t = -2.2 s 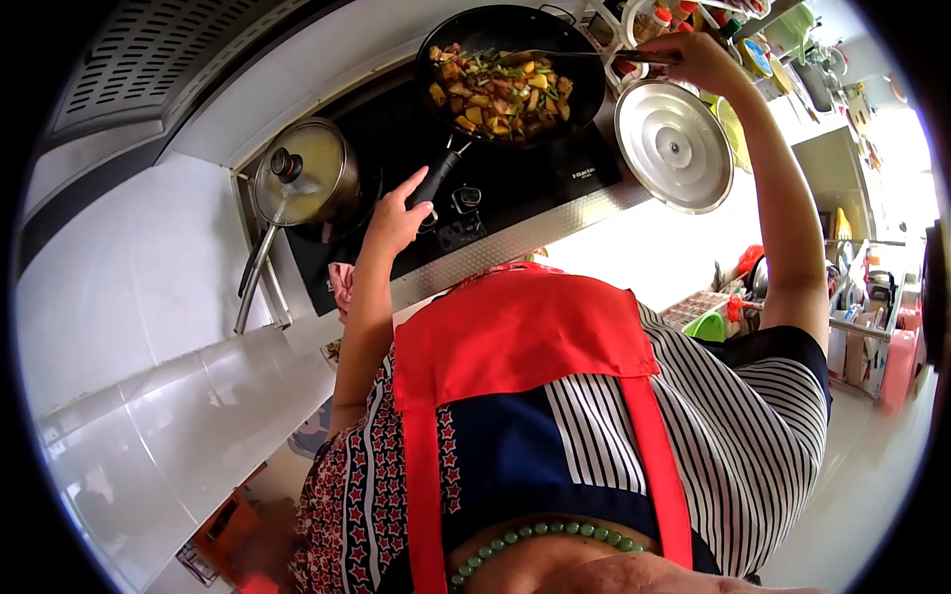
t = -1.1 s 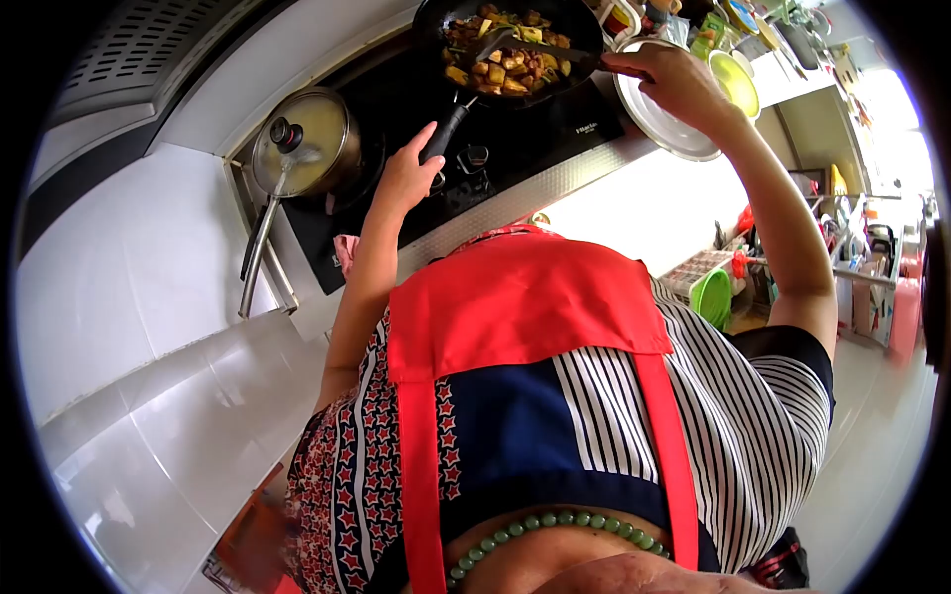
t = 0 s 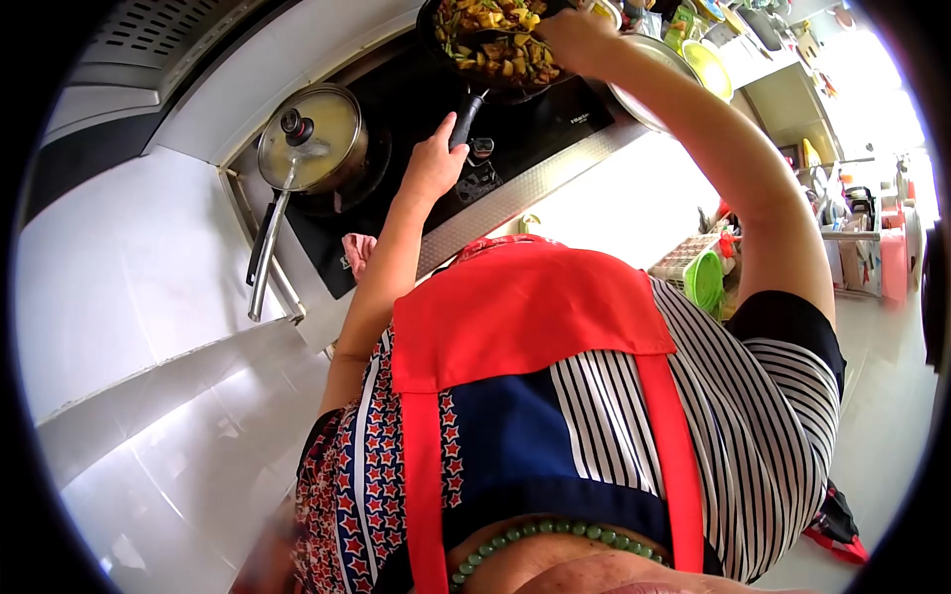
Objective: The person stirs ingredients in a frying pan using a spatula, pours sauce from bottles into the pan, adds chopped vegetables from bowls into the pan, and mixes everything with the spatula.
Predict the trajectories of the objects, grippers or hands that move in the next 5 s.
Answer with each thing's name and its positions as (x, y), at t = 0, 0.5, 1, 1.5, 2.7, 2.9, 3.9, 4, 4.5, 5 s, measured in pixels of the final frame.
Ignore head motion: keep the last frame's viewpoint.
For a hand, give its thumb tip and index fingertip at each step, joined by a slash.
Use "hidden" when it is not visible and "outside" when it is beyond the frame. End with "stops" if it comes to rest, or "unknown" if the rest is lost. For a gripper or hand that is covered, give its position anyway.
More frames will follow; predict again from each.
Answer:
metal spatula with dark handle: (538, 30) (595, 51) (605, 27) (580, 27) (585, 7) outside (608, 40) (619, 43) (581, 71) (596, 40)
left hand: (463, 146)/(451, 114) (455, 143)/(446, 113) (455, 143)/(447, 112) (456, 143)/(446, 112) (456, 143)/(448, 111) (455, 143)/(446, 112) (456, 137)/(447, 100) (470, 124)/(459, 83) (611, 100)/(617, 111) (609, 55)/(630, 71)
right hand: (563, 47)/(554, 39) (659, 43)/(633, 32) (658, 30)/(646, 20) (615, 43)/(606, 41) (656, 15)/outside outside (680, 72)/(657, 47) (691, 82)/(671, 55) (617, 94)/(608, 77) (628, 70)/(616, 49)

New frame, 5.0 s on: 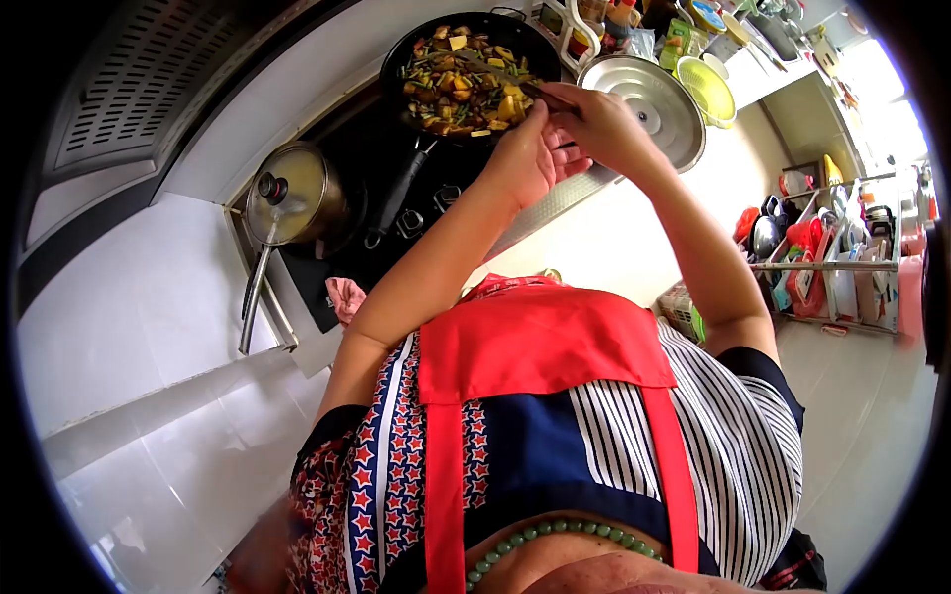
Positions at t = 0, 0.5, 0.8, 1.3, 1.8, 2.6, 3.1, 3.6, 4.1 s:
metal spatula with dark handle: (523, 86) (550, 106) (574, 112) (549, 67) (518, 80) (530, 107) (510, 125) (511, 111) hidden
left hand: (537, 101)/(568, 115) (584, 123)/(614, 137) (608, 121)/(641, 136) (583, 80)/(608, 92) (547, 99)/(563, 108) (569, 137)/(582, 144) (556, 153)/(575, 161) (498, 157)/(524, 164) (683, 175)/(695, 183)
right hand: (560, 116)/(549, 92) (600, 153)/(586, 121) (628, 139)/(613, 122) (596, 95)/(581, 72) (554, 118)/(543, 96) (576, 154)/(563, 130) (567, 172)/(554, 143) (538, 139)/(524, 140) (708, 180)/(697, 168)

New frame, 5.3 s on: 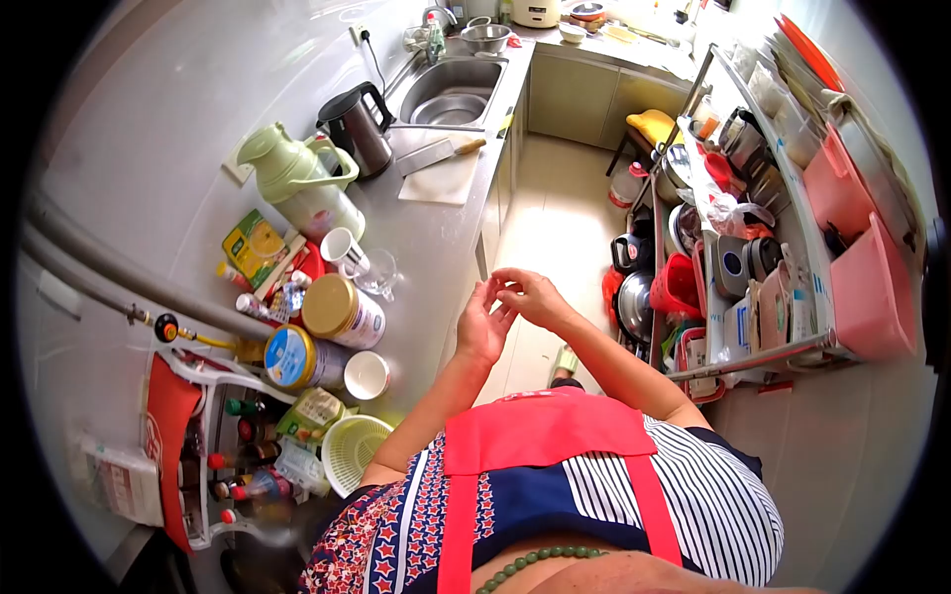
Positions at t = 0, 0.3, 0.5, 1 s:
left hand: (477, 280)/(500, 275) (532, 176)/(548, 177) (568, 133)/(581, 137) (577, 80)/(588, 85)
right hand: (500, 292)/(496, 276) (554, 190)/(546, 178) (587, 143)/(580, 138) (591, 84)/(587, 82)

